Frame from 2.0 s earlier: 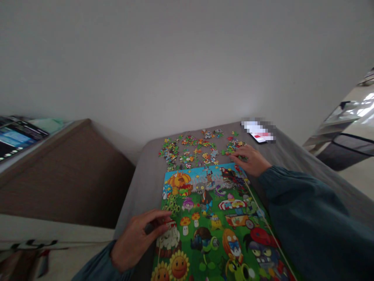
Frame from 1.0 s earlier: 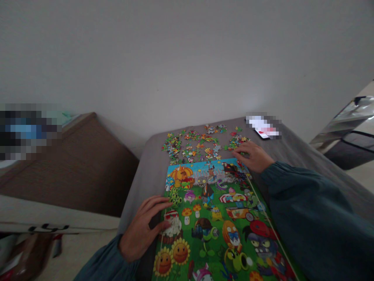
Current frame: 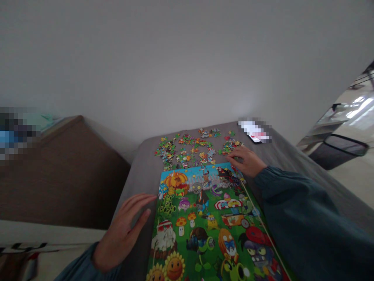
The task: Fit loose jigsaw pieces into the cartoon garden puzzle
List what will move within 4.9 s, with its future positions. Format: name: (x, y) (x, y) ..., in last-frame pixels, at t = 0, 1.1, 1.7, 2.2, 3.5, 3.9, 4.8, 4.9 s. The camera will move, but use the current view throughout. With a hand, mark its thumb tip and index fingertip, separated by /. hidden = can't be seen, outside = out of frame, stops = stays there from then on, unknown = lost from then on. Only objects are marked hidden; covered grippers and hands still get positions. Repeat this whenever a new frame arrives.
green jigsaw piece: hidden hidden (183, 138) (181, 143) (171, 207) (170, 210) hidden hidden
left hand: (149, 210)/(155, 197) (173, 151)/(174, 146) (185, 138)/(184, 137) (181, 143)/(180, 143) (173, 200)/(179, 184) (173, 203)/(180, 184) (166, 180)/(171, 171) (165, 171)/(168, 164)
right hand: (229, 158)/(227, 161) (226, 157)/(225, 161) (228, 155)/(226, 158) (230, 155)/(228, 158) (172, 221)/(172, 215) (167, 226)/(174, 214) (226, 146)/(227, 151) (234, 146)/(234, 149)

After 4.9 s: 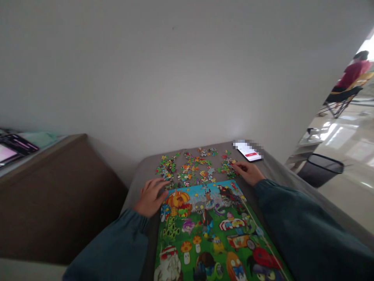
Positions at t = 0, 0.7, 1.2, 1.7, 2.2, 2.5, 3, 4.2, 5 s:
red and white jigsaw piece: hidden hidden hidden hidden hidden hidden (198, 161) (174, 246) (175, 248)
left hand: (168, 190)/(171, 182) (184, 181)/(184, 177) (184, 180)/(187, 179) (209, 177)/(215, 175) (207, 173)/(203, 170) (202, 167)/(200, 166) (202, 161)/(201, 160) (177, 251)/(177, 241) outside/(182, 251)
right hand: (233, 165)/(232, 167) (233, 168)/(232, 171) (232, 169)/(231, 173) (233, 168)/(232, 172) (233, 169)/(232, 172) (232, 169)/(231, 173) (231, 170)/(230, 173) (233, 175)/(232, 176) (233, 175)/(232, 178)

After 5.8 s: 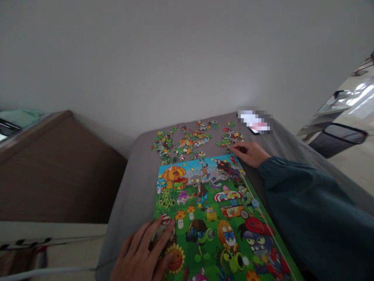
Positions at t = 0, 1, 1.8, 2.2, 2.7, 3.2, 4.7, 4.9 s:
left hand: (170, 253)/(174, 224) (169, 251)/(171, 224) (167, 251)/(169, 223) (162, 254)/(164, 226) (160, 247)/(161, 226) (161, 242)/(162, 221) unknown

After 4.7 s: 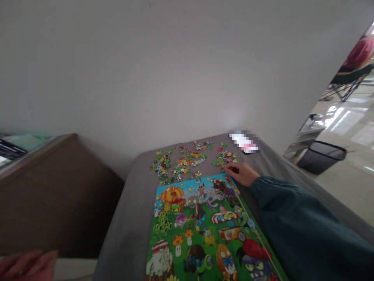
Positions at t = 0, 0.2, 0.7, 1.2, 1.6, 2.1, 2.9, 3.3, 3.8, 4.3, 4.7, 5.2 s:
dark green jigsaw piece: hidden hidden hidden (160, 161) (160, 159) (174, 177) (224, 256) (230, 274) outside outside outside outside
right hand: (225, 170)/(225, 173) (225, 170)/(225, 173) (224, 169)/(224, 173) (223, 166)/(222, 168) (224, 164)/(222, 165) (228, 161)/(228, 163) stops

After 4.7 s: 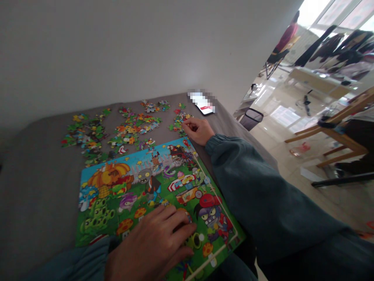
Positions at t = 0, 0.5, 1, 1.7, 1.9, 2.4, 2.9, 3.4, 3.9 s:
multicolored jigsaw piece: hidden hidden hidden hidden hidden (113, 127) (74, 147) (59, 140) (66, 142)
orange jigsaw piece: hidden hidden hidden hidden hidden hidden hidden (139, 112) (125, 120)
left hand: (191, 253)/(195, 236) (191, 254)/(194, 234) (173, 218)/(178, 207) (112, 149)/(120, 146) (107, 134)/(112, 128) (112, 126)/(111, 128) (77, 148)/(84, 149) (51, 143)/(67, 140) (56, 145)/(74, 140)
right hand: (183, 126)/(183, 129) (183, 126)/(183, 129) (182, 128)/(181, 131) (180, 129)/(178, 130) (180, 129)/(177, 130) (178, 133)/(174, 134) (179, 131)/(174, 131) (137, 119)/(139, 116) (126, 121)/(126, 123)

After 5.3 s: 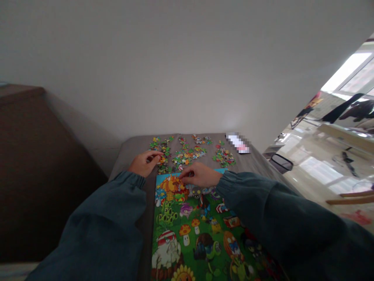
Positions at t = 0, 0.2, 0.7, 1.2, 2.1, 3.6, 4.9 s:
multicolored jigsaw piece: (161, 155) (161, 156) (160, 156) (160, 156) (161, 157) (171, 168) (166, 175)
orange jigsaw piece: (179, 180) (179, 181) (175, 183) (172, 180) (175, 189) (174, 185) (174, 185)
left hand: (161, 157)/(163, 155) (160, 157)/(162, 155) (160, 157)/(162, 155) (160, 157)/(162, 156) (162, 157)/(163, 157) (170, 170)/(169, 167) (169, 179)/(165, 172)
right hand: (182, 182)/(179, 181) (182, 182)/(181, 183) (180, 182)/(174, 183) (178, 185)/(171, 182) (175, 198)/(173, 190) (177, 175)/(174, 174) (174, 171)/(179, 174)

